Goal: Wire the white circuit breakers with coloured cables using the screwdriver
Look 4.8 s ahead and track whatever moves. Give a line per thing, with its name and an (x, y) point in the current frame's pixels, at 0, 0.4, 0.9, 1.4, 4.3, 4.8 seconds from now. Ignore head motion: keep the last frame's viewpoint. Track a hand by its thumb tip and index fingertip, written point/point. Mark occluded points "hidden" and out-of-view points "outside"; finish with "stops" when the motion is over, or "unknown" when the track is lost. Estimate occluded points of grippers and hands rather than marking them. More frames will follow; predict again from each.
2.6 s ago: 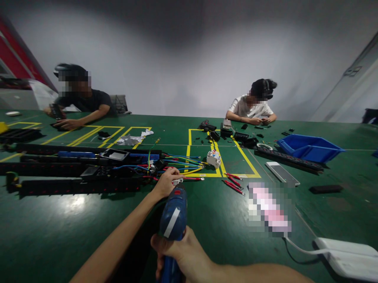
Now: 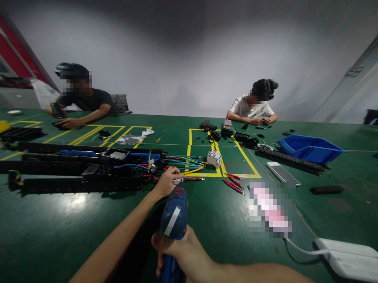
blue cordless screwdriver: (174, 221) (173, 221) (174, 222) (174, 221) hidden (254, 152)
left hand: (180, 181)/(187, 176) (180, 181)/(187, 176) (180, 181)/(187, 176) (180, 181)/(187, 176) (178, 182)/(187, 172) (177, 181)/(180, 170)

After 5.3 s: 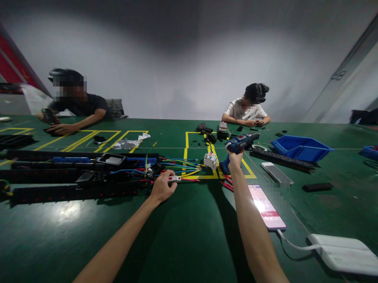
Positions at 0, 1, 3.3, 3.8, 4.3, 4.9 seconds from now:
right hand: (228, 148)/(239, 144) (230, 156)/(237, 153) unknown

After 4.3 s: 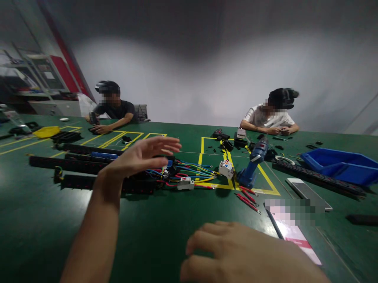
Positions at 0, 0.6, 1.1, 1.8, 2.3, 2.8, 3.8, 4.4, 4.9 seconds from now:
long black power strip with coloured cables: (106, 151) (111, 151) (112, 151) (121, 147) (113, 146) (115, 159) (104, 168) (107, 164) (97, 156)
left hand: (167, 156)/(171, 141) (166, 156)/(170, 154) (170, 157)/(171, 154) (171, 145)/(172, 142) (152, 144)/(153, 138) (146, 173)/(147, 169) unknown
right hand: outside (162, 221)/(161, 203) (161, 223)/(162, 203) (161, 223)/(162, 204) (164, 215)/(160, 200) (171, 168)/(173, 160) (161, 196)/(160, 195) (167, 197)/(166, 199) (182, 207)/(179, 209)

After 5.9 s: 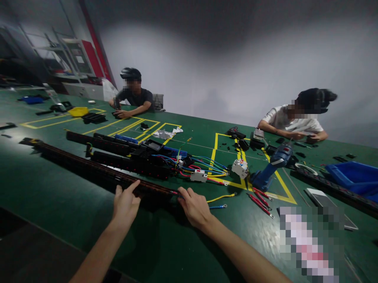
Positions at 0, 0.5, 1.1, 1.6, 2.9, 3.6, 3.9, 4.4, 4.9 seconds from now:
long black power strip with coloured cables: (100, 170) (103, 166) (104, 166) (103, 165) (103, 162) (108, 161) (111, 162) stops
left hand: (140, 181)/(129, 176) (149, 181)/(140, 171) (149, 179)/(146, 171) (147, 175)/(141, 170) unknown
right hand: (180, 198)/(179, 193) (184, 190)/(184, 189) (196, 195)/(197, 189) (204, 196)/(205, 192) (204, 190)/(206, 191) (205, 188)/(208, 187) (205, 189)/(208, 187) (205, 188)/(208, 187) (206, 184)/(210, 186)

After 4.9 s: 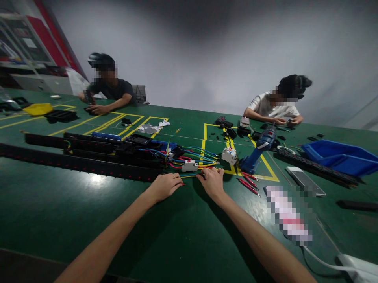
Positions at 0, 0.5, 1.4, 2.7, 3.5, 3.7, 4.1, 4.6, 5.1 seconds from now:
white circuit breaker with blue switch: hidden hidden (228, 156) (193, 180) (192, 178) (192, 177) (191, 177) (191, 179) (193, 180)
left hand: (182, 184)/(183, 184) (184, 182)/(184, 180) (184, 181)/(185, 181) (180, 183)/(182, 181) (186, 181)/(188, 176) stops
right hand: (198, 174)/(202, 175) (199, 175)/(202, 175) (222, 163)/(230, 154) (197, 181)/(196, 175) (196, 183)/(193, 173) (196, 181)/(193, 170) (196, 180)/(192, 170) (196, 182)/(192, 175) (224, 155)/(224, 145)

